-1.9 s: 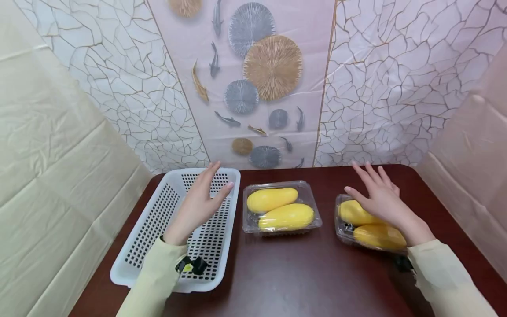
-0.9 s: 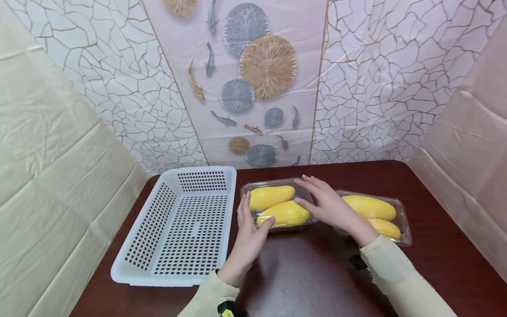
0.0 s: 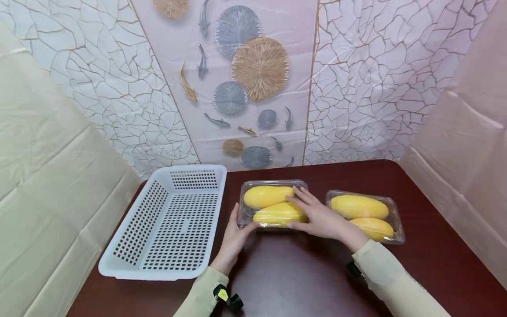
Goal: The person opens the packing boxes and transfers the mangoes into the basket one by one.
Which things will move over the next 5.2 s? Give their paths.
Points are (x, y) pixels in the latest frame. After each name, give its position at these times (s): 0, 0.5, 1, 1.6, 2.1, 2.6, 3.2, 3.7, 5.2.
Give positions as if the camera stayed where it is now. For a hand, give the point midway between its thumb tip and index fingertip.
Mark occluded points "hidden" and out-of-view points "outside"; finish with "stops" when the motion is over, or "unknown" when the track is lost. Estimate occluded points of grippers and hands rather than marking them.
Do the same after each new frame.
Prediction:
right hand: (292, 210) (295, 210) (295, 208) (283, 207) (263, 211) (258, 213) stops

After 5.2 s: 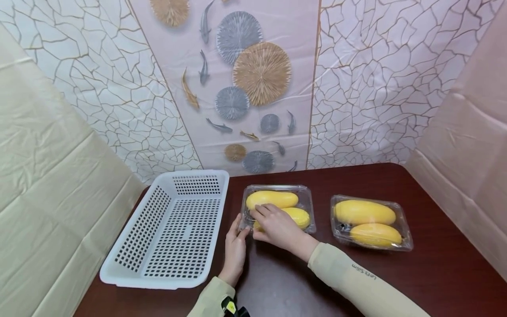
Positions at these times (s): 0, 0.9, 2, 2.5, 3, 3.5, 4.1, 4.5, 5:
right hand: (257, 220) (257, 214) (303, 206) (305, 208) (306, 206) (309, 175) (311, 163) (310, 175) (309, 176)

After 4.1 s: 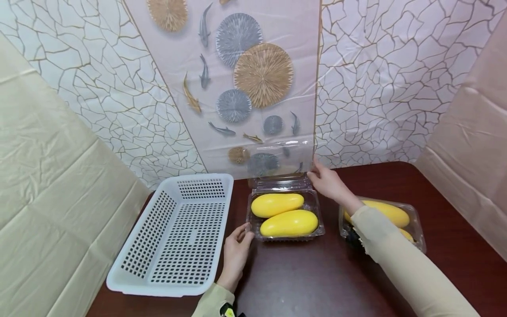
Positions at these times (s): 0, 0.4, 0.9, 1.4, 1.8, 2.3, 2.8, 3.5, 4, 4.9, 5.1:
clear plastic box of two mangoes: (383, 225) (383, 225) (383, 225) (383, 225) (383, 225) (398, 225) (383, 212) (394, 206) stops
left hand: (256, 227) (256, 227) (257, 227) (257, 227) (256, 228) (256, 228) (257, 227) (257, 228) (256, 227) (291, 220) (293, 221)
right hand: (316, 164) (316, 176) (314, 178) (323, 198) (320, 203) (328, 199) (321, 221) (333, 210) (320, 211) stops

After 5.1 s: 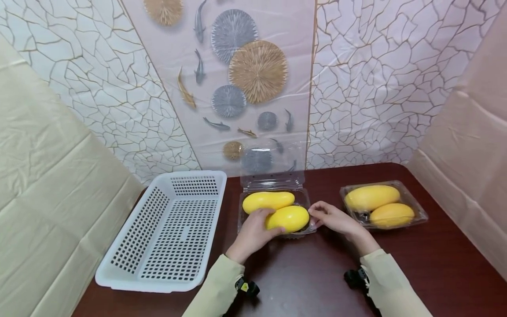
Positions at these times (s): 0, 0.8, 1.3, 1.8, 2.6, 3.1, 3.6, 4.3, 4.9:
yellow mango: (284, 219) (294, 207) (303, 173) (254, 148) (178, 178) (176, 186) (174, 202) (169, 207) (167, 213)
left hand: (285, 219) (298, 209) (305, 177) (261, 150) (186, 178) (183, 185) (182, 202) (172, 204) (172, 189)

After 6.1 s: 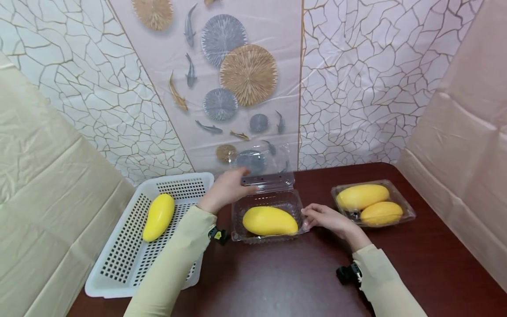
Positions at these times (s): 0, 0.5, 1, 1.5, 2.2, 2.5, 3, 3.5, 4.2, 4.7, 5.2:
yellow mango: (270, 221) (270, 221) (272, 222) (274, 222) (271, 220) (270, 211) (263, 196) (227, 181) (188, 170) (189, 182) (187, 193)
left hand: (259, 179) (275, 199) (281, 212) (282, 222) (280, 221) (278, 211) (271, 196) (237, 181) (198, 173) (198, 184) (196, 193)

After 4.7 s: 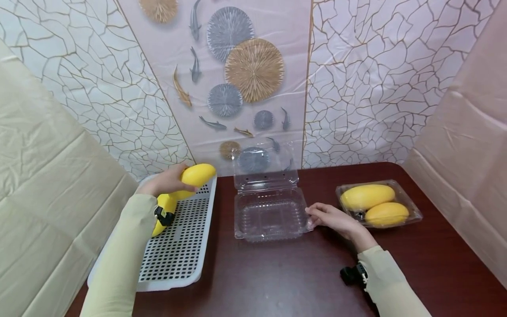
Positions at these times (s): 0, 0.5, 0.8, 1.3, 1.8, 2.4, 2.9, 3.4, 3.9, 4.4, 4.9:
clear plastic clamshell box: (270, 206) (270, 206) (270, 207) (270, 207) (270, 207) (270, 207) (270, 208) (269, 208) (269, 208) (257, 211) (248, 216)
yellow mango: (193, 179) (190, 190) (191, 203) stops
left hand: (201, 181) (199, 190) (203, 198) (203, 199) (199, 188) (213, 184) (237, 200) (272, 232) (273, 238) (266, 239) (264, 242)
right hand: (310, 212) (311, 212) (310, 212) (310, 212) (310, 212) (310, 212) (310, 212) (309, 212) (309, 212) (298, 218) (289, 222)

